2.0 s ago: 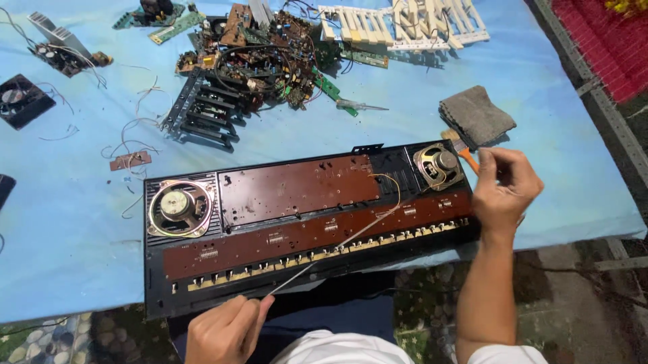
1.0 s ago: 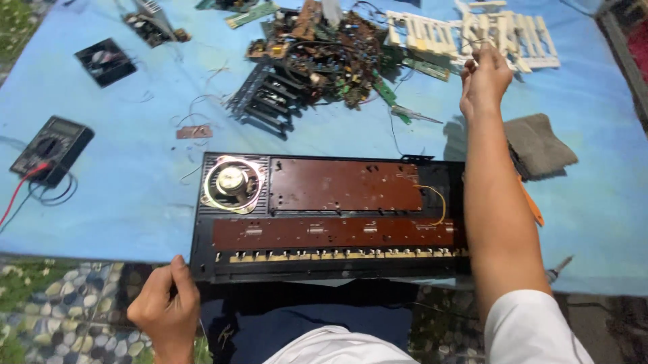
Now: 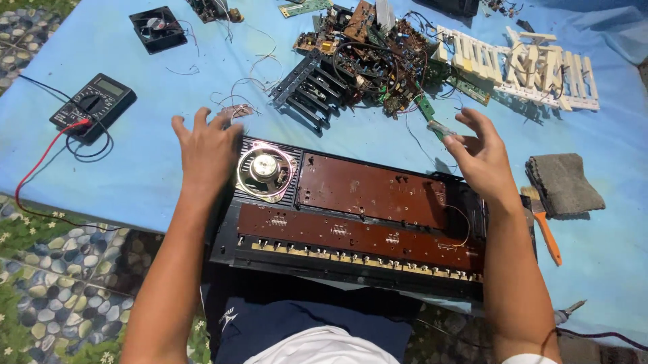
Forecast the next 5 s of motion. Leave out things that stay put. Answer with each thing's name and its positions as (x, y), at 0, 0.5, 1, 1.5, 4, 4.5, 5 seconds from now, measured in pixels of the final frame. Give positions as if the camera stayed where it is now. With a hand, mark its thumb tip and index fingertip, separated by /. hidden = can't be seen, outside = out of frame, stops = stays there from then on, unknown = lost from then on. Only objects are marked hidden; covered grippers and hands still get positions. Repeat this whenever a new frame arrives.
thin white wire: hidden hidden hidden hidden (417, 299) (446, 310) (460, 317)
left hand: (233, 133)/(242, 132) (202, 134)/(207, 113) (230, 183)/(224, 167) (274, 233)/(274, 215) unknown
right hand: (447, 139)/(465, 109) (461, 148)/(467, 129) (411, 150)/(423, 142) (432, 137)/(433, 136) (542, 294)/(546, 291) (525, 307)/(529, 303) (528, 309)/(533, 304)

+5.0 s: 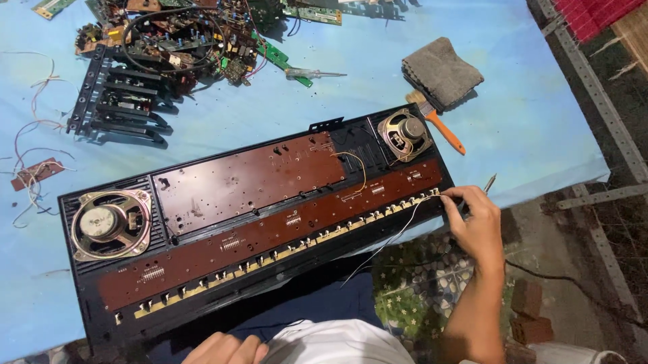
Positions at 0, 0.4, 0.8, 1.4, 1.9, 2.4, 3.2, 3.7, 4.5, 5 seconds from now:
thin white wire: (393, 239) (378, 236) (356, 269) (310, 308) (262, 348) (319, 312) (338, 284) (335, 285) stops
left hand: (267, 340)/(256, 348) (255, 339)/(245, 353) (329, 340)/(330, 334) (334, 324)/(316, 294) (241, 331)/(219, 339) (233, 340)/(223, 342) (264, 321)/(258, 333) (268, 316)/(262, 329) (262, 318)/(259, 332) (262, 319)/(260, 334)
right hand: (446, 200)/(450, 194) (441, 201)/(443, 193) (358, 329)/(350, 318) outside (355, 340)/(360, 338) (407, 253)/(398, 252) (449, 187)/(452, 178) (447, 186)/(448, 176) (444, 191)/(446, 183) (445, 191)/(448, 185)

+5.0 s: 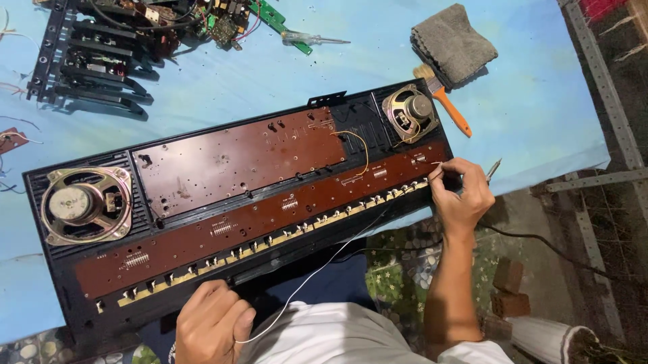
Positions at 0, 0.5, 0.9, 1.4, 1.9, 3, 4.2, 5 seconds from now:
thin white wire: (324, 265) (329, 271) (326, 268) (326, 265) (325, 264) (309, 213) (319, 225) (319, 219)
left hand: (253, 304)/(251, 318) (249, 305)/(248, 320) (250, 307)/(249, 319) (251, 307)/(248, 321) (253, 306)/(251, 321) (242, 258)/(247, 238) stops

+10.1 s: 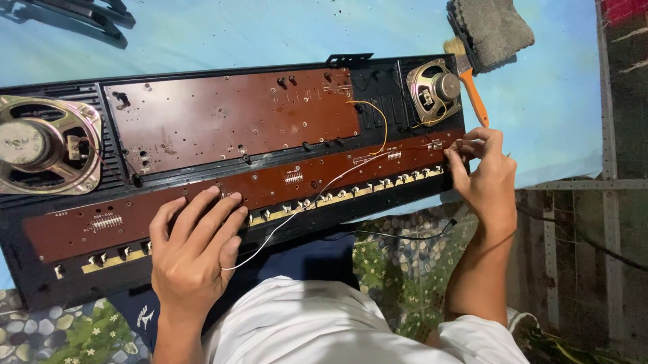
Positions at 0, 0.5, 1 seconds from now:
right hand: (450, 152)/(473, 137) (448, 152)/(476, 142) (444, 154)/(449, 148)

